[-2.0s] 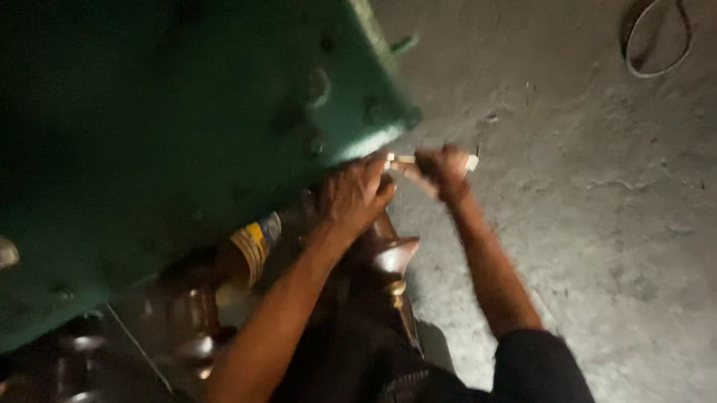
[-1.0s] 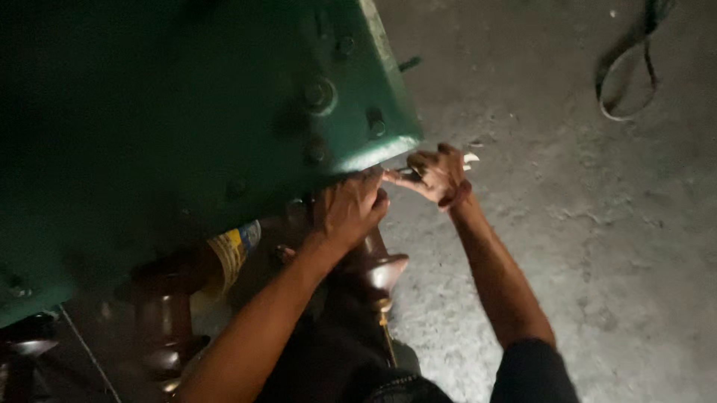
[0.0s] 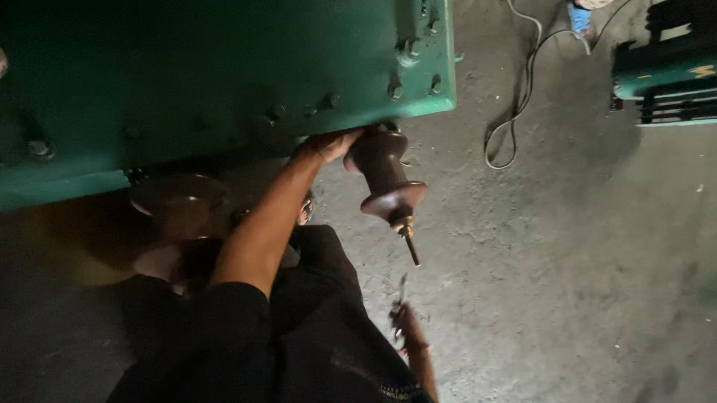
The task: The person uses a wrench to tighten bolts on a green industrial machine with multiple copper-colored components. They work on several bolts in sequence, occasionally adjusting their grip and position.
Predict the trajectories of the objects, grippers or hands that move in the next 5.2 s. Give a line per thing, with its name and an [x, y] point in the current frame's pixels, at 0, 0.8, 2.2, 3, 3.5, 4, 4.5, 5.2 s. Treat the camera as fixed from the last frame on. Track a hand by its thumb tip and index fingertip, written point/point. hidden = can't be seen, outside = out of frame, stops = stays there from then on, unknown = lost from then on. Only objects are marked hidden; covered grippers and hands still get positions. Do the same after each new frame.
small open-ended steel wrench: [401, 305] [432, 122] [422, 133] [433, 111] [429, 115] [422, 129] [401, 145] [428, 116]
left hand: [360, 129]/[368, 112] [316, 92]/[343, 80] [335, 104]/[347, 82] [343, 100]/[362, 84] [338, 99]/[353, 82] [331, 111]/[342, 92] [323, 109]/[335, 89] [338, 91]/[356, 78]
right hand: [393, 298]/[387, 308] [419, 128]/[437, 127] [421, 129]/[436, 142] [461, 99]/[443, 106] [412, 122]/[436, 116] [404, 130]/[432, 131] [397, 138]/[407, 147] [418, 119]/[452, 127]

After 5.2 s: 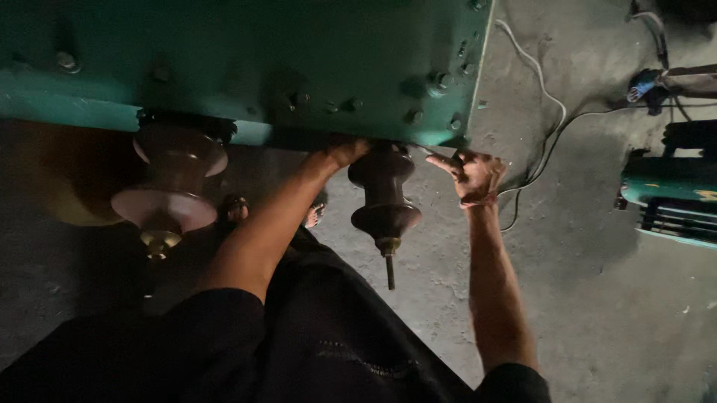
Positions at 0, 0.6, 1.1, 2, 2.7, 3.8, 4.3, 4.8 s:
small open-ended steel wrench: [441, 157] [442, 153] [438, 152] [430, 158] [275, 76] outside stops
dark cloth rag: hidden hidden hidden hidden outside hidden hidden [32, 216]
left hand: [362, 110]/[382, 103] [379, 130]/[387, 109] [364, 128]/[375, 111] [358, 110]/[381, 100] [271, 290]/[281, 255] outside outside outside
right hand: [430, 156]/[461, 173] [440, 156]/[450, 157] [422, 159]/[449, 162] [429, 161]/[469, 160] [319, 80]/[311, 88] outside [267, 239]/[333, 217] [41, 199]/[87, 151]

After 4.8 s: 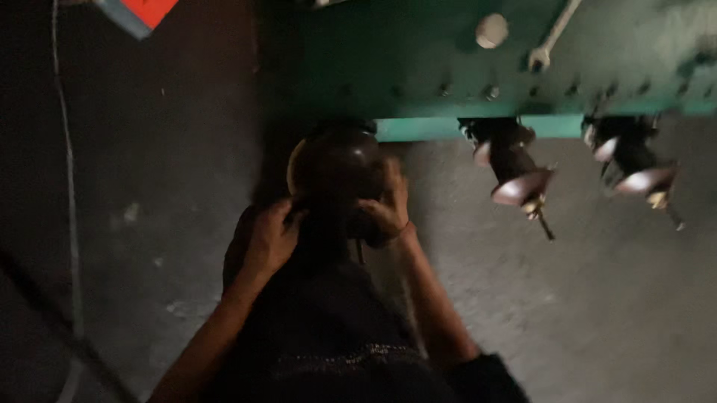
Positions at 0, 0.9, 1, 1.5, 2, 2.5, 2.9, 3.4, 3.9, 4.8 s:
dark cloth rag: [336, 218] [327, 258] [330, 256] [335, 232] [376, 213] [386, 275] [349, 120] [342, 131] [290, 190] [377, 237]
left hand: [304, 213]/[306, 194] [276, 207]/[288, 205] [269, 201]/[282, 199] [272, 186]/[283, 179] [303, 199]/[308, 189] [265, 200]/[273, 192] [275, 191]/[280, 187] [235, 213]/[236, 203] [309, 194]/[297, 176] [315, 272]/[336, 245]
right hand: [358, 203]/[381, 163] [333, 268]/[335, 252] [348, 257]/[349, 240] [354, 220]/[354, 211] [385, 167]/[408, 167] [377, 267]/[391, 276] [351, 185]/[380, 175] [359, 168]/[369, 168] [285, 201]/[291, 195] [378, 222]/[396, 218]

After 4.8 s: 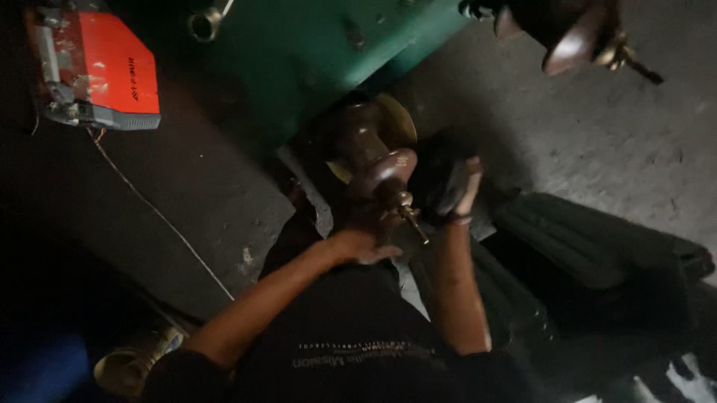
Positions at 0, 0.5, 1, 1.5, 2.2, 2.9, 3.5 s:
dark cloth rag: [439, 179] [356, 213] [364, 198] [284, 155] outside outside outside
left hand: [397, 246]/[403, 211] [327, 207]/[330, 199] [340, 215]/[356, 197] [248, 122]/[251, 68] outside outside outside
right hand: [431, 166]/[448, 149] [370, 182]/[376, 170] [361, 176]/[374, 156] [273, 200]/[315, 169] [299, 137]/[342, 114] [308, 143]/[316, 147] [300, 114]/[308, 132]

